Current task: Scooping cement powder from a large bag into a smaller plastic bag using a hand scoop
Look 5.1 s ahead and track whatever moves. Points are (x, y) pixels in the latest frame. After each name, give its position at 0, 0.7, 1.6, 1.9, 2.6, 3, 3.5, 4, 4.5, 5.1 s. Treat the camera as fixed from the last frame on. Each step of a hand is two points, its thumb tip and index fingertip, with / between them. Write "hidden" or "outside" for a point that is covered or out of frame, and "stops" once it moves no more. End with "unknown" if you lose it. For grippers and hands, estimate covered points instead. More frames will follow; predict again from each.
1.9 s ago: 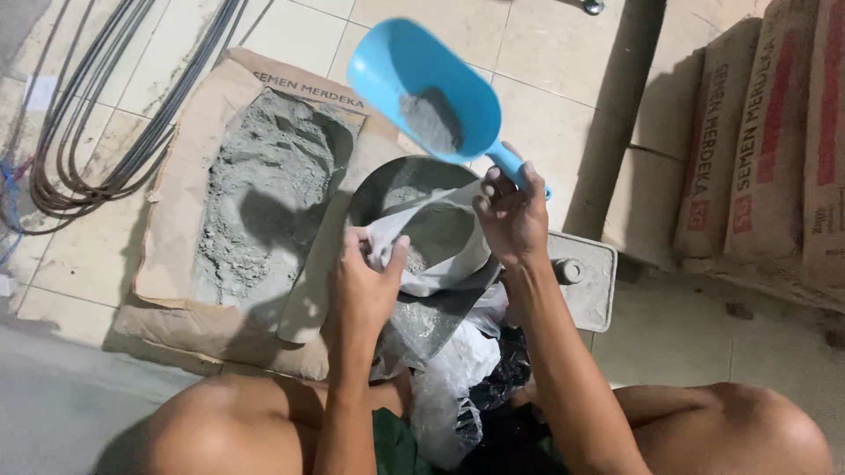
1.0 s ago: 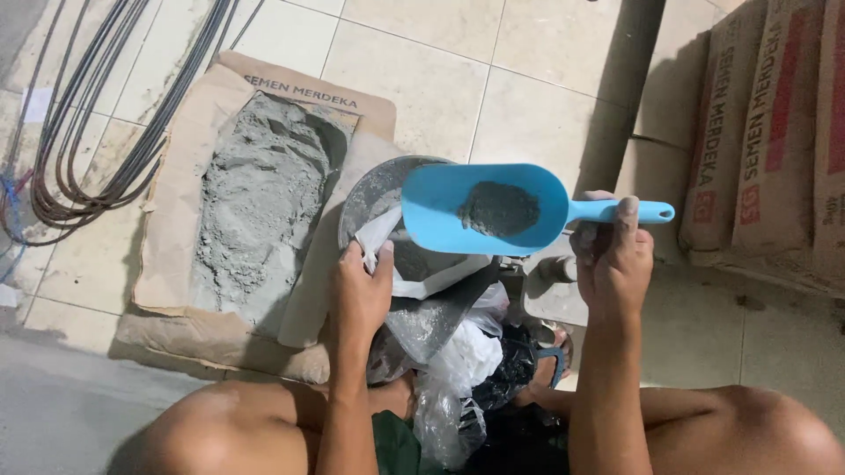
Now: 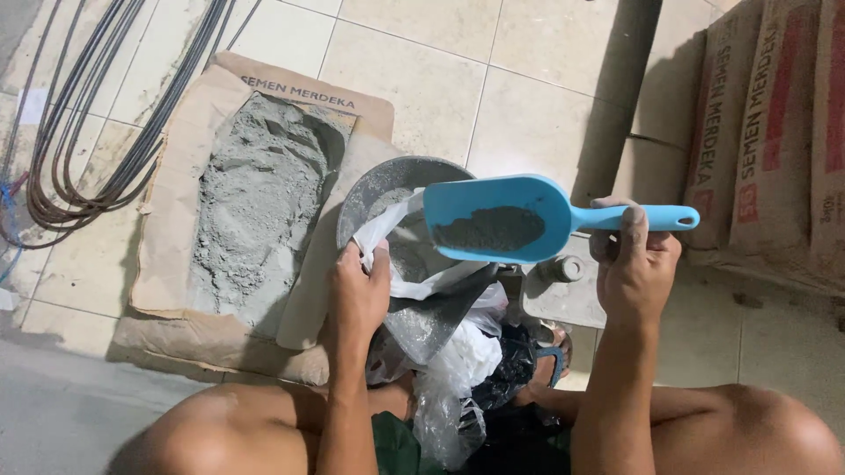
blue plastic hand scoop: (522, 219) (514, 220) (538, 215) (529, 222) (518, 198) (393, 159) (424, 147) (432, 142) (400, 156) (434, 140)
small white plastic bag: (415, 256) (414, 255) (422, 247) (418, 248) (423, 251) (417, 254) (427, 248) (425, 232) (419, 243) (428, 241)
left hand: (383, 246)/(380, 256) (381, 250)/(379, 264) (379, 252)/(373, 262) (378, 254)/(375, 255) (393, 244)/(372, 261) (390, 242)/(390, 271) (393, 240)/(382, 242) (444, 254)/(412, 214) (471, 257)/(473, 290) (433, 244)/(393, 220)
right hand: (640, 207)/(603, 206) (625, 210)/(591, 211) (649, 217)/(619, 207) (623, 228)/(602, 221) (639, 223)/(602, 211) (495, 219)/(468, 208) (517, 203)/(495, 175) (518, 204)/(502, 177) (509, 198)/(480, 187) (530, 205)/(514, 176)

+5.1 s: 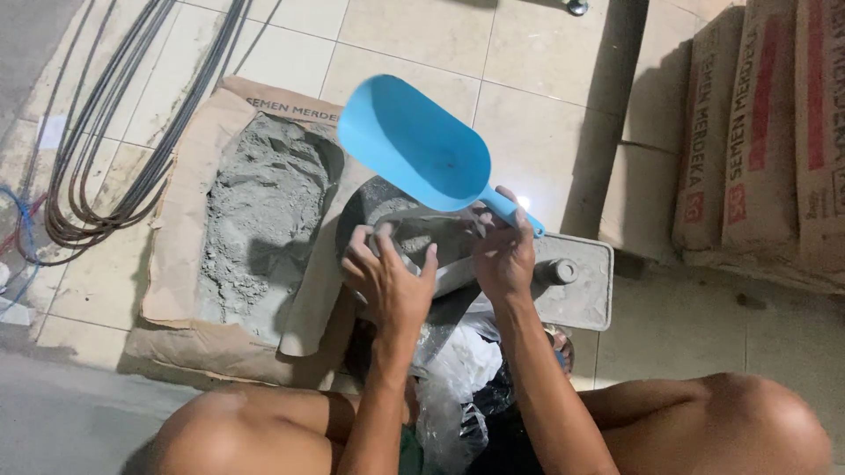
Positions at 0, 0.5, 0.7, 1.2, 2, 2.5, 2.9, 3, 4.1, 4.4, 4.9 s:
blue plastic hand scoop: (428, 153) (425, 162) (429, 159) (433, 156) (437, 155) (439, 155) (436, 158) (436, 161) (431, 164) (430, 162) (388, 145)
left hand: (430, 252)/(391, 230) (384, 263)/(380, 235) (391, 271)/(404, 243) (389, 255)/(387, 246) (446, 254)/(457, 243) (445, 294)/(398, 257) (392, 308)/(377, 291) (391, 301)/(388, 292) (431, 252)/(398, 223) (432, 257)/(405, 229) (405, 255)/(378, 226)
right hand: (522, 212)/(506, 185) (519, 212)/(498, 188) (520, 211)/(501, 188) (523, 212)/(504, 190) (521, 214)/(506, 193) (525, 218)/(507, 191) (521, 221)/(502, 193) (520, 222)/(503, 193) (519, 216)/(505, 191) (518, 212)/(501, 190) (479, 141)/(463, 129)

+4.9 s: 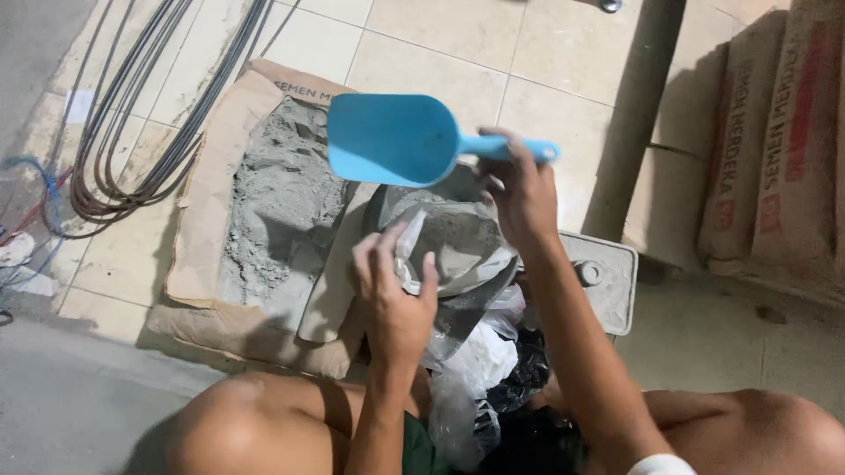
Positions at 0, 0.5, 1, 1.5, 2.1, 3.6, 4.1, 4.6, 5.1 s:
blue plastic hand scoop: (416, 141) (312, 137) (317, 162) (325, 165) (336, 126) (511, 185) (523, 224) stops
small white plastic bag: (452, 247) (439, 257) (434, 253) (433, 252) (436, 254) (444, 257) (436, 271) (439, 272) (434, 267)
left hand: (429, 255)/(403, 224) (407, 264)/(402, 263) (399, 262)/(393, 254) (397, 256)/(394, 262) (401, 253)/(397, 258) (408, 270)/(379, 261) (400, 248)/(400, 264) (398, 249)/(403, 221) (407, 253)/(391, 244)
right hand: (510, 141)/(494, 128) (321, 150)/(334, 149) (335, 149)/(344, 168) (346, 128)/(347, 148) (418, 116)/(404, 123) (644, 186)/(603, 172) (645, 202)/(605, 197) (662, 208)/(617, 201) (655, 214)/(616, 205)

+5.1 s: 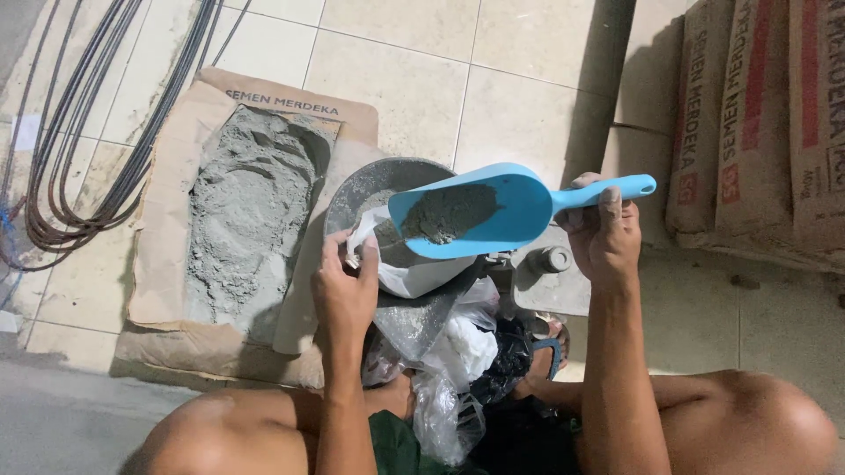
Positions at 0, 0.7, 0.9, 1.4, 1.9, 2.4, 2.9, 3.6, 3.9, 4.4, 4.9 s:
blue plastic hand scoop: (494, 208) (501, 207) (504, 207) (525, 200) (509, 203) (530, 200) (490, 214) (506, 222) (521, 185) (422, 143) (411, 163)
small white plastic bag: (401, 257) (407, 253) (408, 252) (412, 248) (410, 252) (413, 250) (407, 260) (406, 249) (413, 249) (411, 235) (404, 236)
left hand: (372, 244)/(356, 237) (361, 240)/(364, 268) (361, 239)/(364, 269) (364, 238)/(364, 268) (362, 239)/(364, 270) (365, 241)/(362, 264) (358, 240)/(356, 270) (353, 239)/(349, 262) (362, 239)/(362, 261) (419, 238)/(415, 240) (413, 244)/(407, 235)
right hand: (616, 187)/(579, 182) (618, 187)/(582, 182) (621, 189)/(586, 184) (645, 188)/(611, 183) (634, 192)/(602, 188) (653, 196)/(624, 181) (600, 206)/(575, 201) (590, 263)/(573, 246) (658, 200)/(621, 184) (511, 207)/(495, 183) (503, 224)/(489, 199)

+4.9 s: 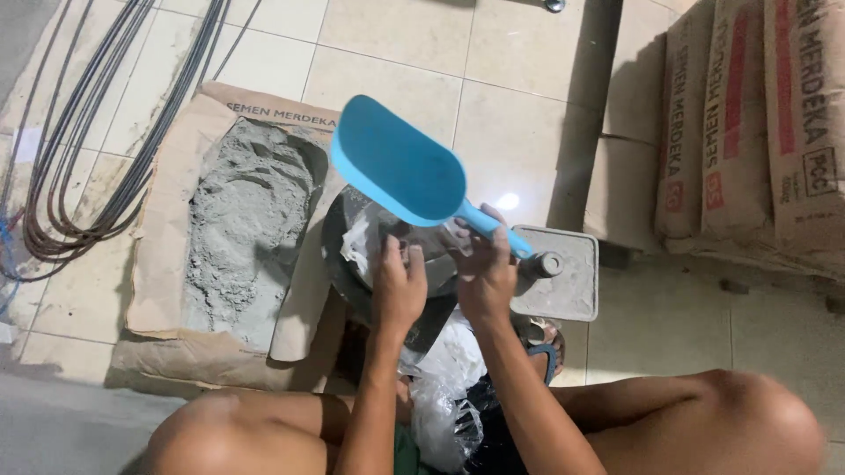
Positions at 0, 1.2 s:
blue plastic hand scoop: (413, 172) (443, 171)
small white plastic bag: (407, 241) (420, 257)
left hand: (416, 250)/(410, 241) (393, 268)/(379, 239)
right hand: (503, 228)/(489, 205) (535, 226)/(519, 203)

